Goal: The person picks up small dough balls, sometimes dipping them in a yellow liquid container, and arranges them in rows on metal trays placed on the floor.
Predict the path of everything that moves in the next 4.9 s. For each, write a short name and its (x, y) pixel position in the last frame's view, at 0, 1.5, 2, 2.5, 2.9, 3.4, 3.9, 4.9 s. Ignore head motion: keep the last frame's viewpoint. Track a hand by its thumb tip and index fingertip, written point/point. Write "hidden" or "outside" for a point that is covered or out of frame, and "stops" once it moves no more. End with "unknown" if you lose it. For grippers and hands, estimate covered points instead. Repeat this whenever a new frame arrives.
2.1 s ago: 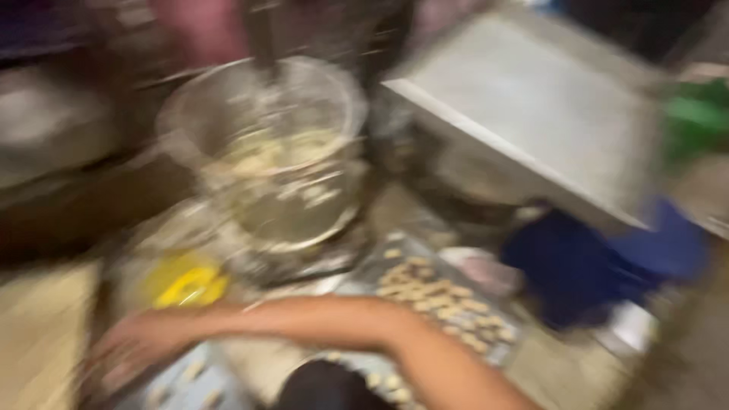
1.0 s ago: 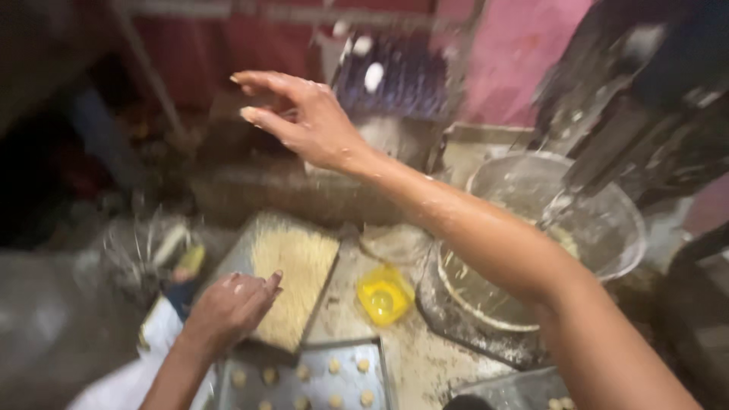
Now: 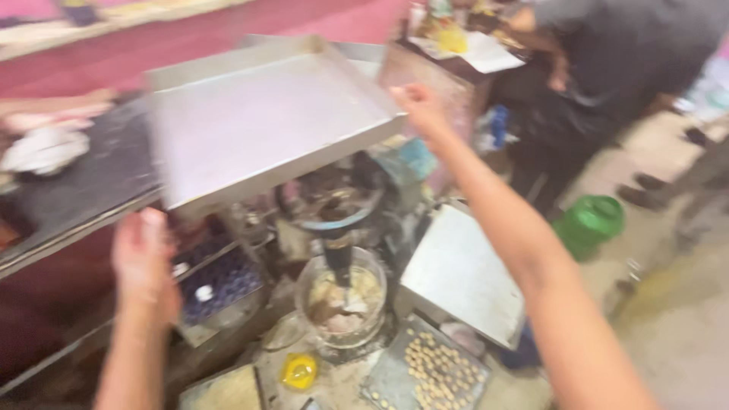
empty square metal tray: (273, 123) outside outside outside outside outside outside outside
left hand: (154, 214)/(156, 212) outside outside outside outside outside unknown
right hand: (393, 86)/(398, 87) (271, 389)/(283, 386) outside outside outside outside outside outside

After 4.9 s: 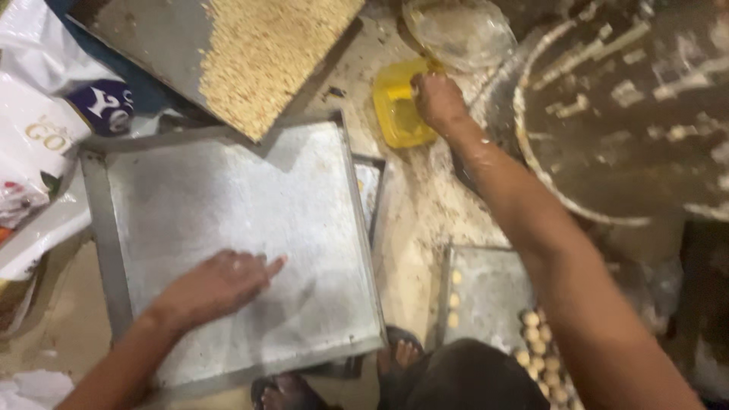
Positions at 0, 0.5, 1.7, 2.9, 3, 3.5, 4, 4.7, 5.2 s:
nut-coated dough ball: (416, 88) hidden hidden (321, 64) (317, 65) (343, 122) (346, 128) (358, 133) (358, 133)
nut-coated dough ball: hidden hidden hidden hidden hidden hidden hidden (473, 191) (426, 83)
left hand: (255, 288)/(283, 257) (267, 293)/(286, 273) (280, 268)/(289, 250) (314, 99)/(275, 15) (324, 91)/(277, 1) (346, 132)/(303, 72) (358, 146)/(314, 97) (253, 239)/(271, 205) (280, 264)/(292, 230)
right hand: (420, 98)/(417, 87) (427, 99)/(427, 92) (312, 66)/(307, 63) (333, 64)/(328, 28) (331, 65)/(326, 28) (384, 48)/(388, 26) (548, 313)/(550, 299) (477, 205)/(484, 183) (420, 80)/(429, 78)

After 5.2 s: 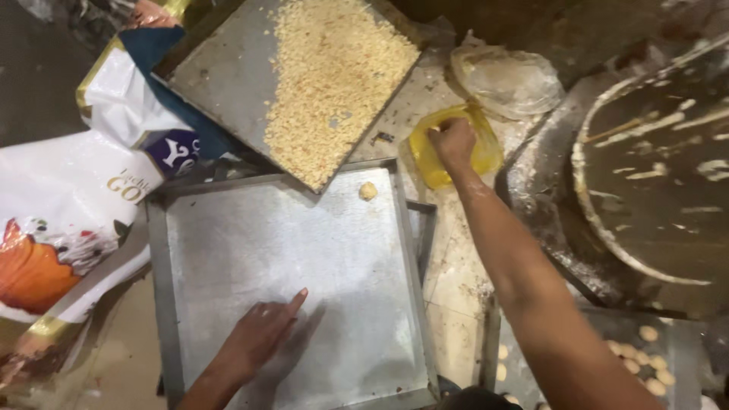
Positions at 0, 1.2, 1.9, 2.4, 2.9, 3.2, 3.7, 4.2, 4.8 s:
nut-coated dough ball: (434, 130) (380, 87) (382, 233) (377, 220) stops
nut-coated dough ball: hidden hidden hidden hidden (493, 222) (477, 182) (453, 126) (419, 96) (367, 50)
left hand: (289, 327)/(301, 291) (326, 232)/(320, 191) (386, 237)/(376, 198) (390, 255)/(365, 202) (307, 312)/(334, 280) (292, 322)/(314, 288) (312, 311)/(328, 279) (315, 306)/(333, 277) (326, 262)/(331, 226)
right hand: (428, 128)/(438, 126) (390, 99)/(383, 80) (476, 273)/(463, 257) outside (503, 244)/(502, 222) (450, 118)/(456, 110) (450, 126)/(458, 122) (361, 45)/(357, 33) (380, 56)/(374, 29)

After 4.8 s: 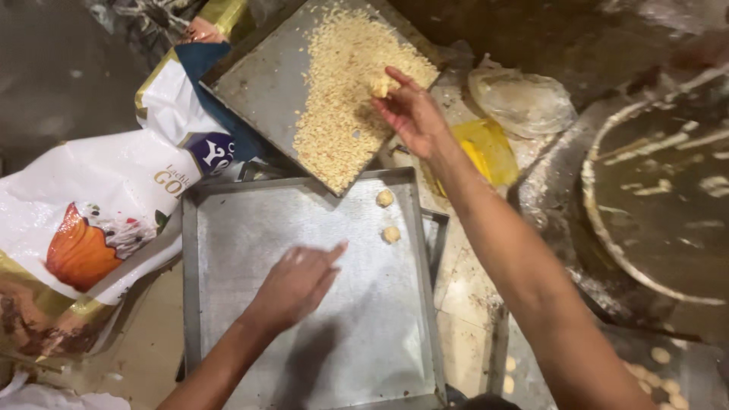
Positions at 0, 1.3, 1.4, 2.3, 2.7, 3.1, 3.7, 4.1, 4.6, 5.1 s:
nut-coated dough ball: (382, 87) (391, 272) stops
nut-coated dough ball: hidden hidden hidden (456, 142) (462, 135) (470, 127) (429, 85) (404, 60) (363, 222) (368, 313)
left hand: (336, 273)/(342, 239) (380, 301)/(351, 247) (376, 310)/(352, 250) (286, 339)/(293, 293) (292, 359)/(300, 317) (312, 323)/(333, 289) (287, 336)/(307, 299) (294, 327)/(311, 291) (352, 286)/(328, 241) (370, 336)/(368, 306)
right hand: (393, 92)/(388, 69) outside outside (456, 147)/(466, 136) (452, 144)/(462, 145) (476, 125)/(470, 125) (404, 65)/(400, 66) (414, 60)/(411, 44) (381, 222)/(369, 213) (383, 313)/(377, 302)

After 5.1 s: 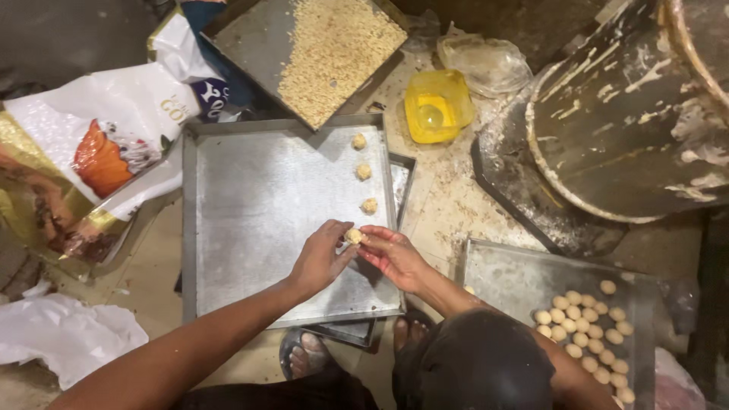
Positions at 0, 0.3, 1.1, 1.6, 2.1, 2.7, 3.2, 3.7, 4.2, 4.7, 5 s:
nut-coated dough ball: (353, 236) (373, 238) (371, 252) (378, 237) (378, 237) (378, 237) (378, 237) (378, 237) (378, 237) (378, 237) hidden
nut-coated dough ball: hidden hidden hidden hidden (486, 187) (426, 81) (440, 79) (368, 46) (362, 23) (334, 170) (346, 243)
left hand: (355, 249)/(352, 225) (370, 250)/(377, 230) (357, 266)/(368, 242) (262, 251)/(277, 235) (271, 255)/(289, 233) (255, 284)/(273, 258) (258, 319)/(270, 293) (267, 312)/(278, 279) (271, 281)/(278, 253) (322, 203)/(303, 153) (349, 265)/(351, 228)
right hand: (367, 238)/(362, 230) (423, 233)/(417, 224) (471, 136)/(472, 119) (510, 375)/(509, 358) (487, 207)/(490, 182) (426, 85)/(429, 83) (440, 75)/(443, 74) (371, 42)/(365, 32) (368, 31)/(367, 15) (349, 172)/(333, 157) (359, 243)/(349, 231)

